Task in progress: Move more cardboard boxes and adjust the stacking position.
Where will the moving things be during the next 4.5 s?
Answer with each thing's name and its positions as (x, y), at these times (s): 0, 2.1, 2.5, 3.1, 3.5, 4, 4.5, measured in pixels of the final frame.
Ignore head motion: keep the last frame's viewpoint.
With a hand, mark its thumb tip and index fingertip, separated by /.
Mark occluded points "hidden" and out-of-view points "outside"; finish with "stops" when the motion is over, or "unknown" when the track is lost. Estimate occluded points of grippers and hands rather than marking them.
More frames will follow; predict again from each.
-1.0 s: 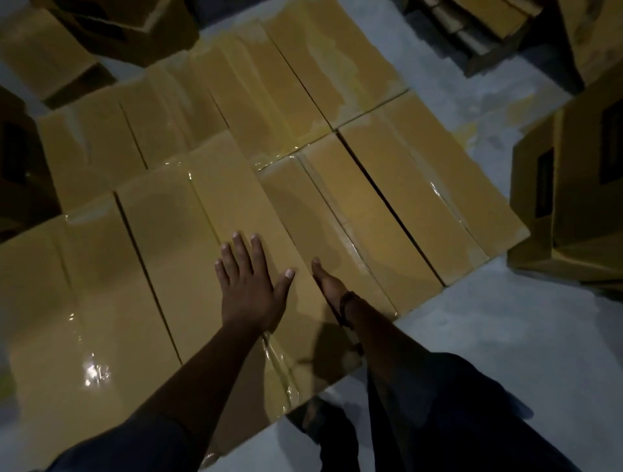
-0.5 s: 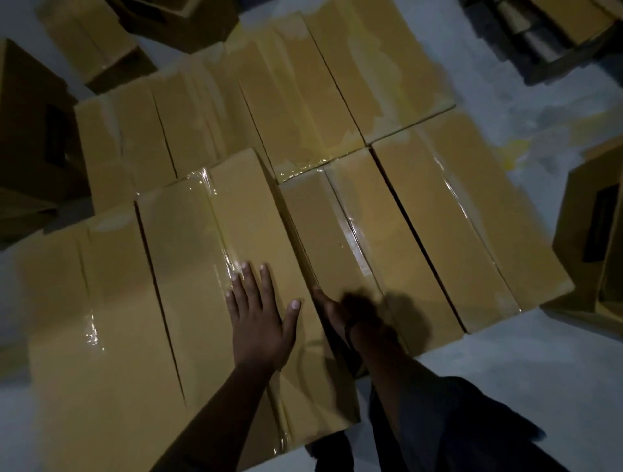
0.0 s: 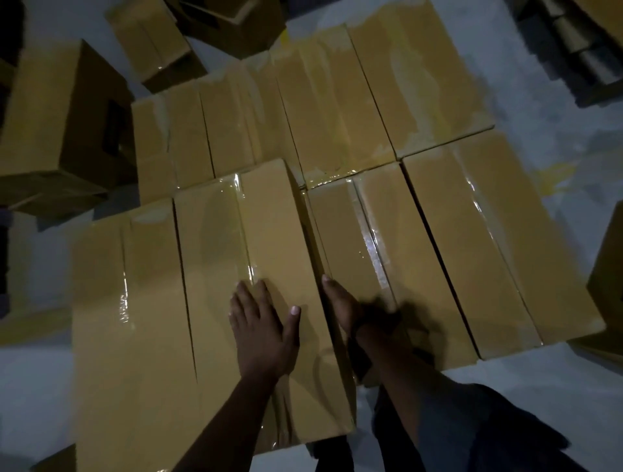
taped brown cardboard box: (131, 341) (156, 321) (149, 325) (138, 331) stops
left hand: (295, 308)/(257, 280) (122, 363)/(144, 355) unknown
right hand: (319, 275)/(315, 282) (75, 410)/(79, 368) unknown

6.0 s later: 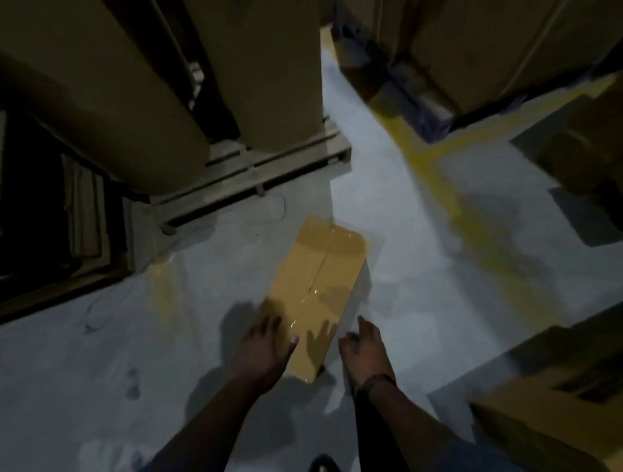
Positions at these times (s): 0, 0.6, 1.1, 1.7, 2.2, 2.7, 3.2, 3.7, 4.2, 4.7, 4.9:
taped brown cardboard box: (313, 292) (313, 294) (328, 316) outside hidden hidden hidden outside outside outside outside
left hand: (297, 334)/(277, 316) (310, 296)/(289, 266) (325, 317)/(298, 276) outside unknown
right hand: (340, 329)/(361, 316) (316, 310)/(329, 292) (336, 294)/(350, 272) outside unknown

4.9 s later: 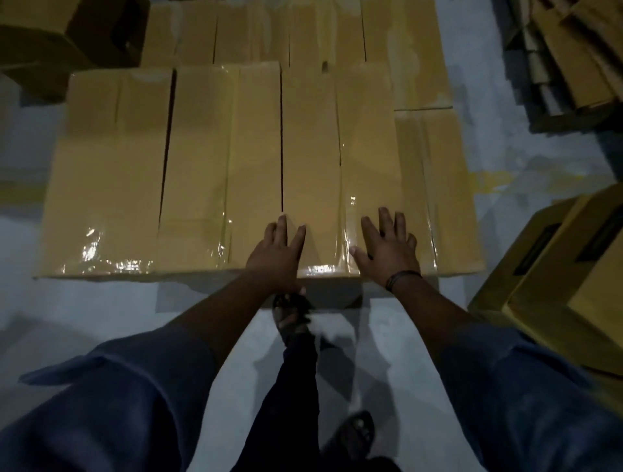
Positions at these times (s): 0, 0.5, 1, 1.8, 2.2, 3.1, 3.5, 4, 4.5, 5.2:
taped brown cardboard box: (341, 170) (340, 171) (341, 163) (340, 167) (339, 173) (317, 189) (333, 164) (343, 153) stops
left hand: (307, 291)/(302, 220) (296, 288)/(302, 228) (294, 279)/(298, 230) (322, 267)/(298, 236) (351, 203)/(333, 164) (366, 182)/(350, 147) (414, 156)/(380, 127) (570, 145)/(509, 117) outside outside
right hand: (354, 247)/(367, 218) (383, 273)/(368, 249) (381, 263)/(367, 240) (373, 262)/(366, 243) (396, 181)/(404, 186) (395, 178)/(381, 208) (419, 148)/(409, 163) (572, 158)/(571, 143) outside outside

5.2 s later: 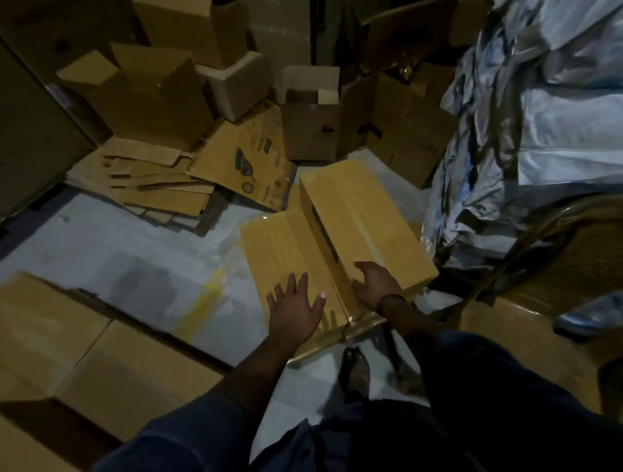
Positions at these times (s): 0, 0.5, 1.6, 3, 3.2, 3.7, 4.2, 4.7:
taped brown cardboard box: (362, 229) (364, 228) (316, 271) (130, 393) (121, 392) (122, 396) (115, 405) (118, 408)
left hand: (324, 292)/(304, 273) (357, 230)/(341, 225) (320, 275)/(286, 254) (117, 428)/(71, 418) (111, 426)/(73, 418) (127, 435)/(87, 431) outside outside
right hand: (350, 283)/(355, 265) (384, 225)/(385, 210) (326, 262)/(322, 239) (128, 391)/(119, 370) (126, 390)/(117, 371) (141, 392)/(127, 376) (205, 427)/(195, 414) (220, 397)/(201, 407)

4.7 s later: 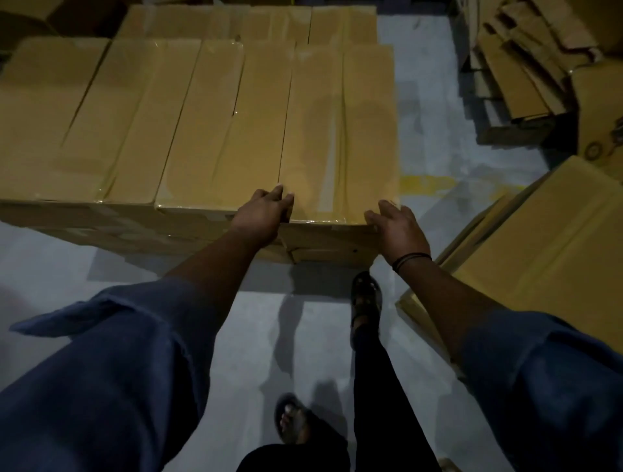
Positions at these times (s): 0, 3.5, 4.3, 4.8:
left hand: (267, 225)/(290, 190) (338, 127)/(306, 117) (340, 139)/(304, 126) (358, 119)/(336, 108)

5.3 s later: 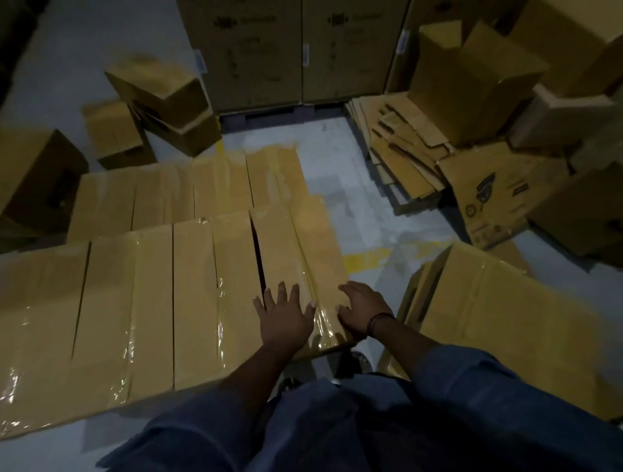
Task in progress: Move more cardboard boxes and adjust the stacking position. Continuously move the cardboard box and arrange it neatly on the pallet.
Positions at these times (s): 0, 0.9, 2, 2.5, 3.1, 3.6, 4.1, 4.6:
left hand: (313, 302)/(295, 284) (367, 300)/(353, 294) (415, 187)/(398, 190) (361, 132)/(350, 145) (317, 73)/(307, 81) (289, 35)/(281, 48) (239, 30)/(234, 42) (190, 18)/(186, 27)
right hand: (338, 305)/(341, 284) (385, 308)/(392, 292) (422, 189)/(422, 178) (369, 136)/(365, 129) (328, 71)/(323, 68) (294, 33)/(285, 33) (243, 26)/(234, 27) (197, 18)/(190, 23)

